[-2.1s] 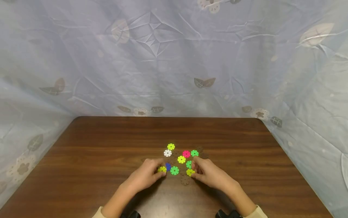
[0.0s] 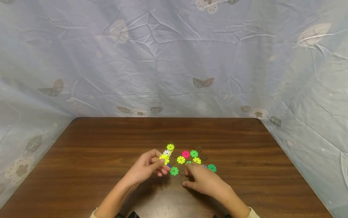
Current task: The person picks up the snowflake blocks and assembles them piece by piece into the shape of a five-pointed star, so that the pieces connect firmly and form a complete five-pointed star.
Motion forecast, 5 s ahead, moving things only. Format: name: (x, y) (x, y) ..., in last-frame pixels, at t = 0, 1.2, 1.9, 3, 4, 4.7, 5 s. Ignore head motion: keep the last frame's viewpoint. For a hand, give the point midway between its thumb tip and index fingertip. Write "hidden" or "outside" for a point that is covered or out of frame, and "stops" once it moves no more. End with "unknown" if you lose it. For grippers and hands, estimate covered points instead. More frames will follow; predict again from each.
yellow snowflake block: (164, 160) (168, 163) (169, 164) (146, 145) (145, 148) stops
yellow snowflake block: (169, 154) (174, 157) (174, 159) (149, 141) stops
brown snowflake block: (184, 180) (176, 162) (175, 163) hidden hidden hidden hidden
light blue snowflake block: hidden hidden hidden (159, 164) (159, 164) (158, 164) (168, 160)
green snowflake block: (189, 163) (189, 163) (189, 163) (189, 163) (189, 163) (189, 165) (181, 158)
left hand: (164, 161) (167, 164) (168, 165) (146, 147) (160, 165) (159, 163) (167, 161)
right hand: (183, 179) (178, 164) (176, 164) (181, 164) (189, 164) (188, 163) (183, 156)

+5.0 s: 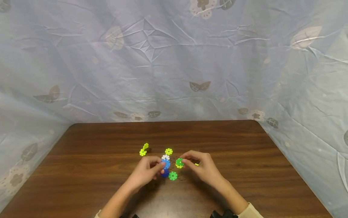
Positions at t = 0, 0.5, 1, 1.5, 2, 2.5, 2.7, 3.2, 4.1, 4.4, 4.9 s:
light blue snowflake block: (166, 164) (168, 165) (169, 167) (165, 161) (166, 162) (169, 164) (170, 164) (170, 166) (145, 158) (146, 159) (145, 161)
green snowflake block: (179, 162) (176, 163) (174, 166) (170, 155) (170, 156) (173, 157) (174, 157) (174, 159) (148, 152) (148, 154) (148, 155)
brown snowflake block: (182, 177) hidden hidden hidden (183, 172) (178, 161) (177, 161) (176, 164) hidden hidden hidden
left hand: (165, 165) (168, 166) (169, 168) (164, 160) (165, 161) (168, 164) (168, 165) (169, 166) (145, 159) stops
right hand: (181, 160) (178, 162) (176, 165) (180, 171) (182, 170) (180, 159) (179, 161) (177, 164) (180, 160) (180, 161) (183, 160)

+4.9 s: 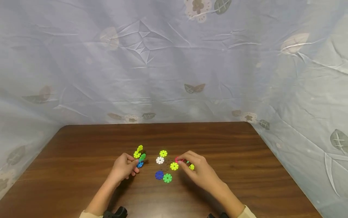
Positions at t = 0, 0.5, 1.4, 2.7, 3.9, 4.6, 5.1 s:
dark blue snowflake block: (159, 175) (159, 175) (160, 176) (167, 170) (156, 157) (160, 160) (160, 162)
yellow snowflake block: (191, 167) (191, 167) (182, 170) (172, 167) (158, 150) (162, 153) (163, 154)
green snowflake block: (167, 178) (167, 178) (167, 178) (167, 178) (167, 178) (172, 182) (175, 159)
left hand: (137, 161) (158, 172) (160, 174) (166, 169) (158, 158) (160, 160) (161, 161)
right hand: (178, 162) (193, 167) (182, 167) (173, 169) (167, 177) (172, 182) (173, 162)

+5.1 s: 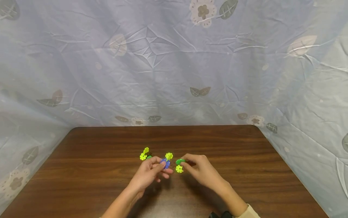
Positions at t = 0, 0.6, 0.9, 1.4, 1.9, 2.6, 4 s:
dark blue snowflake block: (165, 164) (168, 166) (169, 167) (169, 168) (156, 171) (146, 174) (143, 175)
yellow snowflake block: (169, 157) (173, 158) (173, 160) (173, 161) (160, 164) (150, 169) (147, 169)
green snowflake block: (180, 162) (175, 163) (174, 164) (173, 166) (162, 168) (151, 173) hidden
left hand: (166, 163) (169, 165) (169, 167) (168, 167) (157, 170) (145, 172) (171, 171)
right hand: (178, 165) (175, 165) (175, 165) (174, 167) (172, 167) (174, 167) (201, 176)

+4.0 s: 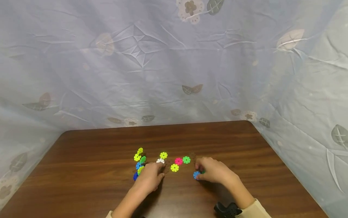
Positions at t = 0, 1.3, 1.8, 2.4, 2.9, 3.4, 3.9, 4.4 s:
brown snowflake block: (164, 171) (170, 167) (170, 167) (171, 169) (174, 180) (169, 176) (167, 175) (165, 169)
light blue snowflake block: (197, 175) (179, 162) (177, 162) (175, 165) (178, 173) (173, 169) (170, 168) (171, 164)
left hand: (165, 170) (170, 169) (169, 168) (169, 171) (171, 183) (169, 180) (166, 176) (164, 171)
right hand: (195, 174) (181, 161) (179, 161) (176, 163) (179, 166) (176, 162) (170, 167) (172, 165)

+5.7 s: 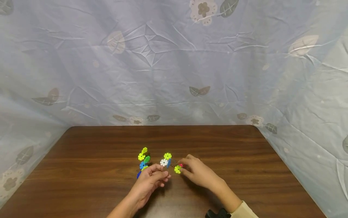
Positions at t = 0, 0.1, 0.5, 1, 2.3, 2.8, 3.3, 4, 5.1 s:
brown snowflake block: (166, 170) (166, 170) (165, 169) (167, 170) (166, 171) (151, 184) (145, 185) (141, 187) (141, 187)
light blue snowflake block: (169, 163) (169, 163) (168, 163) (170, 163) (169, 164) (155, 177) (149, 179) (146, 179) (146, 179)
yellow snowflake block: (178, 170) (178, 170) (183, 175) (176, 166) (171, 169) (157, 182) (151, 183) (147, 184) (147, 184)
left hand: (167, 172) (167, 171) (167, 171) (169, 172) (167, 174) (152, 186) (144, 185) (138, 178) (184, 166)
right hand: (178, 167) (178, 169) (180, 173) (177, 166) (173, 169) (182, 160) (182, 160) (191, 155) (202, 166)

